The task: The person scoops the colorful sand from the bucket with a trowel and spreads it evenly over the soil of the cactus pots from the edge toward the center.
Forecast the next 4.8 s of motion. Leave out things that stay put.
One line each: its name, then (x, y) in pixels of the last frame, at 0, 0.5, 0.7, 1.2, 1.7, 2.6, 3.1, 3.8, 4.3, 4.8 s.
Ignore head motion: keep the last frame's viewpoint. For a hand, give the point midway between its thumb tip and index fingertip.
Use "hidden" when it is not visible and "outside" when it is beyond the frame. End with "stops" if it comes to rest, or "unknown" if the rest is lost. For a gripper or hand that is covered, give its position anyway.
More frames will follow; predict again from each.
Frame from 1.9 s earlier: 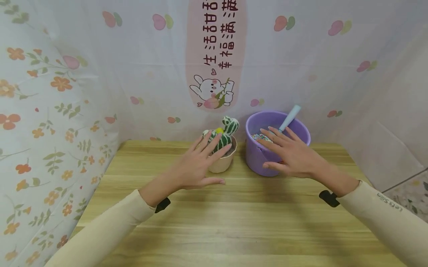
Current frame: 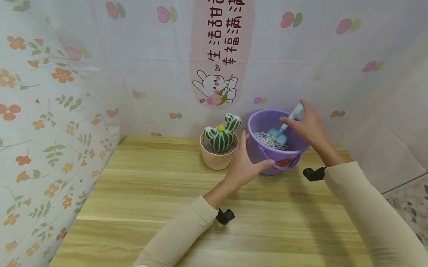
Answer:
right hand: (295, 107) (303, 105) (301, 107) (303, 104) (299, 103) (291, 109) (291, 110) (291, 111) (297, 107) (305, 105)

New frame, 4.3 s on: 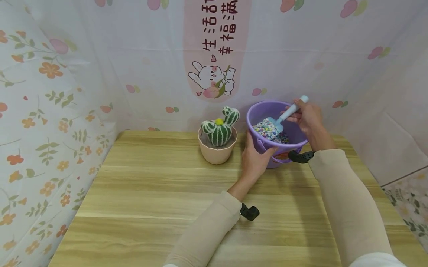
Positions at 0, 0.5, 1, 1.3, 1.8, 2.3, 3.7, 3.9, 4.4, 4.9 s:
light blue plastic trowel: (282, 119) (283, 115) (285, 111) (287, 111) (288, 114) (287, 121) (269, 149) (267, 152) (264, 153) (264, 154)
left hand: (264, 137) (263, 137) (263, 137) (263, 139) (259, 142) (253, 152) (213, 140) (214, 139) (214, 142) (215, 148)
right hand: (298, 99) (306, 96) (312, 93) (316, 94) (320, 99) (321, 109) (300, 143) (296, 146) (293, 147) (292, 148)

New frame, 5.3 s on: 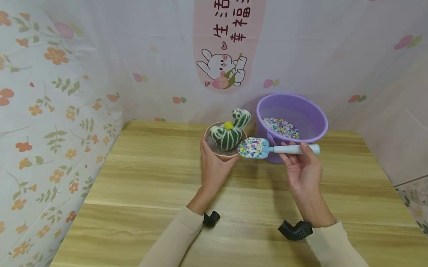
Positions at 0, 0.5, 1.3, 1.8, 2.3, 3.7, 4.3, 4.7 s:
light blue plastic trowel: (276, 149) (275, 147) (274, 145) (274, 145) (274, 144) (272, 140) stops
right hand: (305, 142) (304, 138) (301, 137) (300, 136) (300, 135) (297, 130) stops

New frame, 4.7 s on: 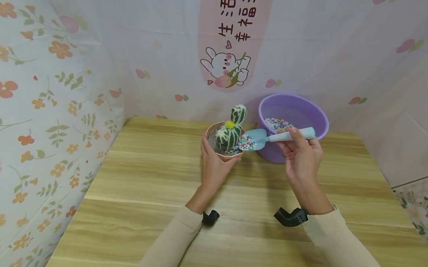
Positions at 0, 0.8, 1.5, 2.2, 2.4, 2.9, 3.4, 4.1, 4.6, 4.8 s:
light blue plastic trowel: (273, 138) (271, 138) (272, 137) (270, 136) (270, 136) (270, 134) (270, 133) (270, 128) (284, 116) (294, 107)
right hand: (296, 128) (293, 128) (294, 127) (292, 126) (292, 126) (292, 123) (291, 121) (290, 117) (310, 101) (322, 93)

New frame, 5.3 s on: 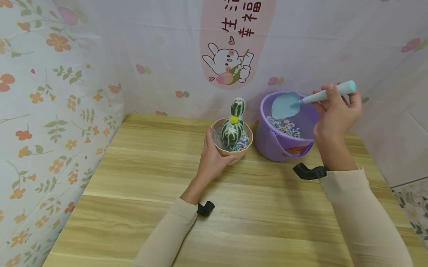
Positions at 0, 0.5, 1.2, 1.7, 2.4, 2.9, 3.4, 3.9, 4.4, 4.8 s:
light blue plastic trowel: (308, 100) (313, 103) (307, 105) (299, 104) (290, 106) (291, 109) (293, 113) (293, 117) (294, 115) (297, 110)
right hand: (337, 84) (336, 86) (323, 89) (313, 88) (302, 92) (304, 91) (309, 92) (308, 96) (313, 97) (320, 93)

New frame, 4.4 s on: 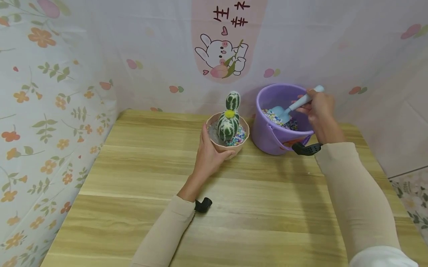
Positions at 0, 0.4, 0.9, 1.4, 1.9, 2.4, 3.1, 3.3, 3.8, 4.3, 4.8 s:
light blue plastic trowel: (291, 108) (294, 103) (300, 99) (303, 95) (303, 94) (300, 97) (298, 103) (297, 105) (294, 112) (291, 121) (288, 125)
right hand: (310, 88) (317, 85) (331, 83) (339, 84) (341, 83) (337, 83) (333, 87) (332, 89) (329, 95) (327, 106) (319, 111)

